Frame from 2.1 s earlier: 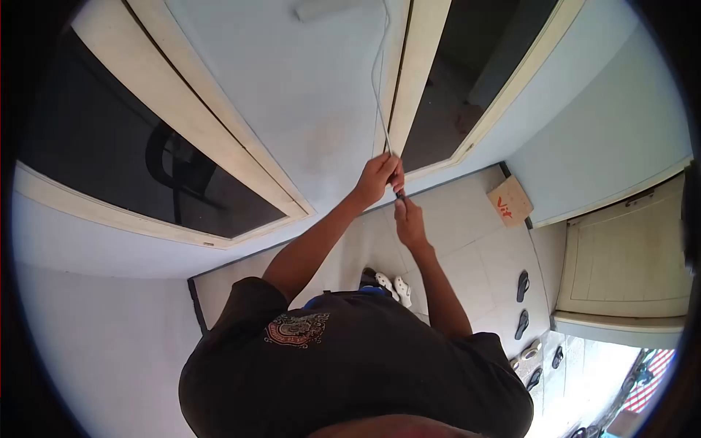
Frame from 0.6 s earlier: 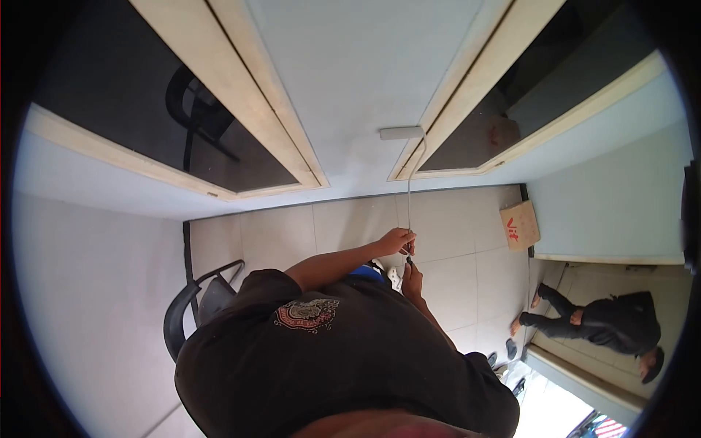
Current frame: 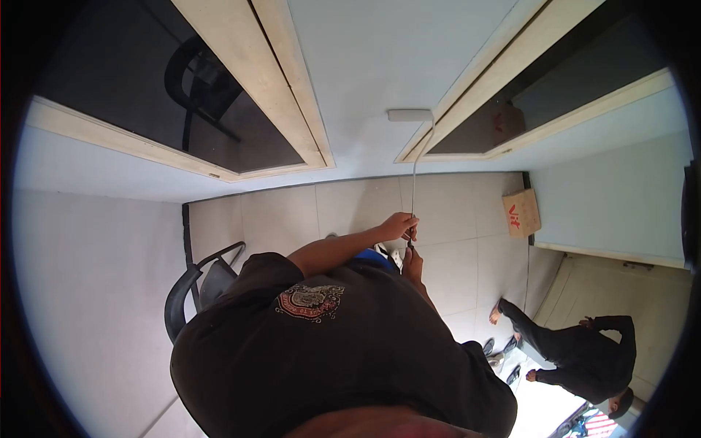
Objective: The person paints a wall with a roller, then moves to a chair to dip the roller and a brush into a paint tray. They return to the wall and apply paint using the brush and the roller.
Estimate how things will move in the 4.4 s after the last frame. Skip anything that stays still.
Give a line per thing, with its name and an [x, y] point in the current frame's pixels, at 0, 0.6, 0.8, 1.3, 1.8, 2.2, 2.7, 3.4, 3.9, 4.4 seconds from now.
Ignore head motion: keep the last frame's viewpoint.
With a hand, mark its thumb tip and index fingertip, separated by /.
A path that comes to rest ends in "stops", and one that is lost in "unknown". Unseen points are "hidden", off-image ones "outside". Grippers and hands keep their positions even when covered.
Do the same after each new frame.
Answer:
long-handled paint roller: [415, 175] [404, 175] [403, 176] [401, 187] [410, 180] [402, 204] [392, 197] [389, 203] [399, 209] [382, 206]
left hand: [418, 217]/[415, 228] [406, 221]/[403, 231] [404, 223]/[401, 233] [407, 224]/[405, 235] [417, 226]/[414, 239] [410, 222]/[408, 235] [400, 205]/[401, 216] [405, 226]/[398, 232] [412, 239]/[405, 242] [392, 221]/[391, 225]
right hand: [408, 248]/[406, 249] [399, 250]/[394, 260] [396, 252]/[391, 261] [401, 254]/[400, 258] [413, 265]/[409, 272] [407, 268]/[400, 276] [395, 264]/[394, 250] [389, 277]/[389, 262] [398, 301]/[407, 266] [384, 271]/[388, 245]

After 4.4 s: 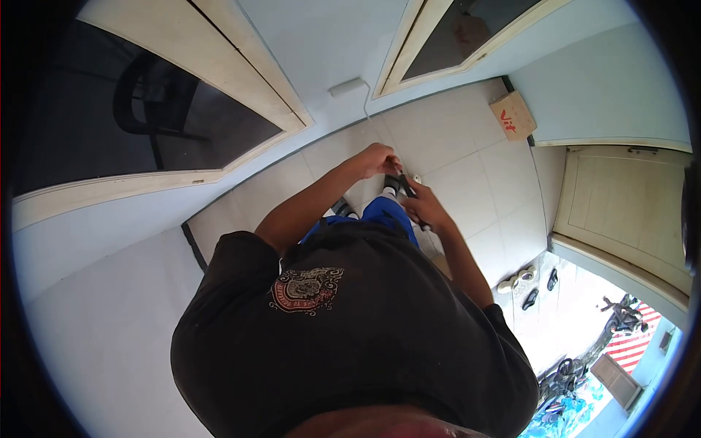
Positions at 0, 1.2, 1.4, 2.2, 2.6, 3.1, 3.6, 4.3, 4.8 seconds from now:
long-handled paint roller: [378, 139] [345, 142] [360, 142] [382, 148] [434, 118] [423, 116] [430, 117] [429, 113] [435, 115]
left hand: [393, 152]/[394, 157] [362, 154]/[365, 160] [378, 158]/[379, 163] [399, 170]/[401, 173] [454, 150]/[454, 149] [440, 142]/[435, 138] [447, 141]/[444, 137] [446, 135]/[441, 130] [449, 136]/[443, 133]
right hand: [404, 204]/[399, 177] [365, 195]/[361, 172] [390, 209]/[386, 178] [404, 213]/[402, 191] [464, 213]/[464, 179] [453, 205]/[453, 179] [468, 209]/[464, 185] stops

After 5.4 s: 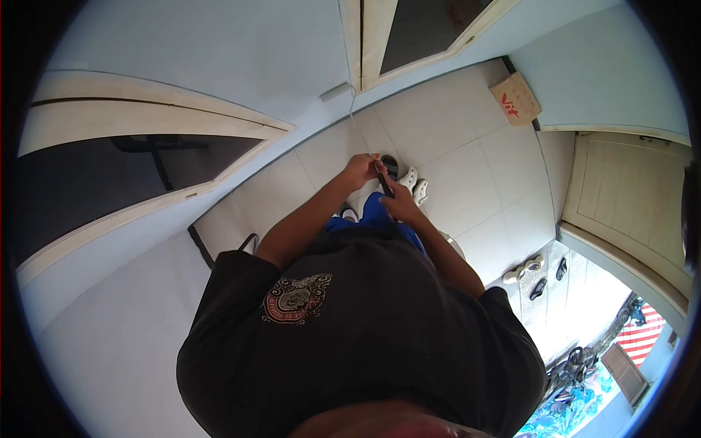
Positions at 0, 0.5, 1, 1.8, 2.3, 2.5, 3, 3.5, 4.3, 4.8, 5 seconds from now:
long-handled paint roller: [365, 146] [357, 132] [364, 133] [367, 138] [382, 134] [380, 138] [363, 142] [363, 131] [358, 138] [353, 160] [341, 170]
left hand: [374, 155]/[380, 158] [366, 140]/[369, 145] [377, 149]/[380, 154] [385, 156]/[387, 162] [409, 171]/[415, 175] [402, 161]/[406, 167] [375, 155]/[377, 160] [372, 145]/[379, 150] [370, 149]/[373, 154] [354, 170]/[358, 173] [332, 183]/[338, 186]
right hand: [384, 201]/[382, 174] [368, 179]/[368, 156] [386, 195]/[384, 169] [395, 204]/[394, 177] [420, 245]/[422, 208] [412, 227]/[414, 191] [379, 194]/[380, 168] [385, 191]/[386, 163] [375, 189]/[375, 166] [379, 207]/[378, 181] [376, 221]/[373, 190]

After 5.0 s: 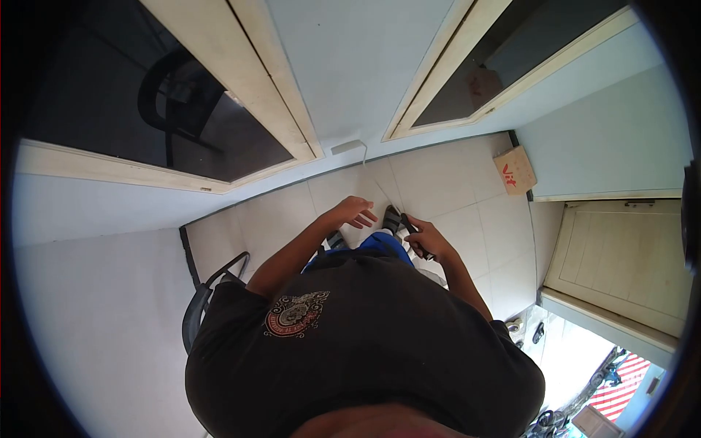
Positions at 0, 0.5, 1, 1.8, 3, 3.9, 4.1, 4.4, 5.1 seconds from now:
long-handled paint roller: [383, 193] [412, 207] [401, 187] [381, 184] [371, 182] [359, 183] [360, 186] [366, 183] [313, 208]
left hand: [372, 203]/[372, 209] [408, 209]/[422, 218] [404, 175]/[409, 189] [391, 179]/[394, 193] [377, 183]/[378, 190] [366, 185]/[368, 191] [365, 196]/[365, 197] [363, 203]/[370, 199] [301, 186]/[324, 185]
right hand: [408, 242]/[406, 216] [436, 307]/[439, 264] [421, 272]/[423, 232] [396, 274]/[399, 236] [381, 238]/[383, 212] [366, 226]/[368, 205] [364, 229]/[365, 207] [376, 246]/[378, 217] [348, 230]/[335, 217]

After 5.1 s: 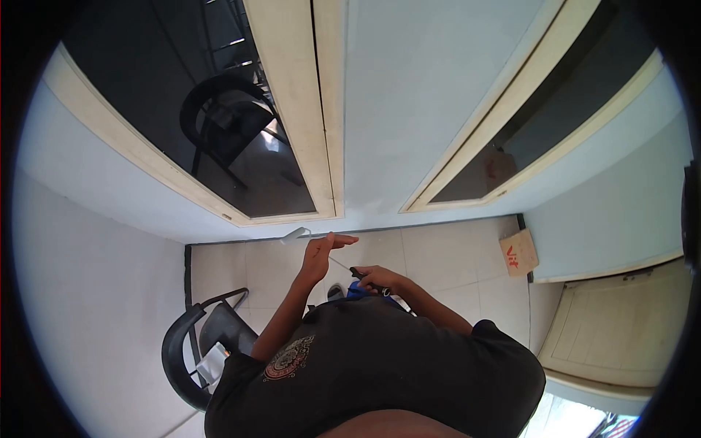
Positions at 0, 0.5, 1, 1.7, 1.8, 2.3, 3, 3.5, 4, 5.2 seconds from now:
long-handled paint roller: [332, 258] [310, 221] [236, 219] [149, 310] [142, 314] [133, 359] [161, 428] [192, 420] [174, 405] [196, 363]
left hand: [332, 233]/[351, 237] [327, 230]/[329, 222] [285, 259]/[287, 248] [217, 294]/[187, 285] [209, 305]/[179, 299] [173, 339]/[175, 340] [167, 364]/[159, 378] [215, 412]/[213, 416] [193, 404]/[191, 407] [234, 399]/[239, 414]
right hand: [361, 284]/[350, 271] [370, 254]/[348, 232] [335, 245]/[302, 224] [195, 309]/[181, 300] [181, 309]/[170, 301] [160, 342]/[149, 338] [174, 391]/[169, 396] [195, 381]/[192, 378] [177, 371]/[176, 364] [201, 344]/[202, 342]

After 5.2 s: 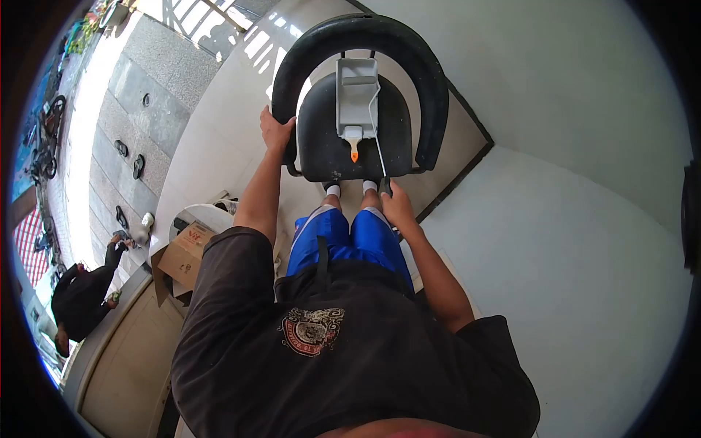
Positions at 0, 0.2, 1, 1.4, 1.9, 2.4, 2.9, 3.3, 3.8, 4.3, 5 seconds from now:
long-handled paint roller: [375, 131] [362, 124] [360, 125] [360, 127] [360, 150] [360, 155] [361, 149] [364, 150] [358, 138] [361, 164] [359, 146]
right hand: [384, 193]/[388, 181] [363, 182]/[371, 168] [359, 171]/[366, 158] [360, 178]/[367, 164] [358, 201]/[367, 188] [358, 203]/[366, 192] [359, 198]/[366, 186] [360, 200]/[368, 188] [355, 187]/[363, 177] [358, 212]/[366, 200] [355, 196]/[363, 187]

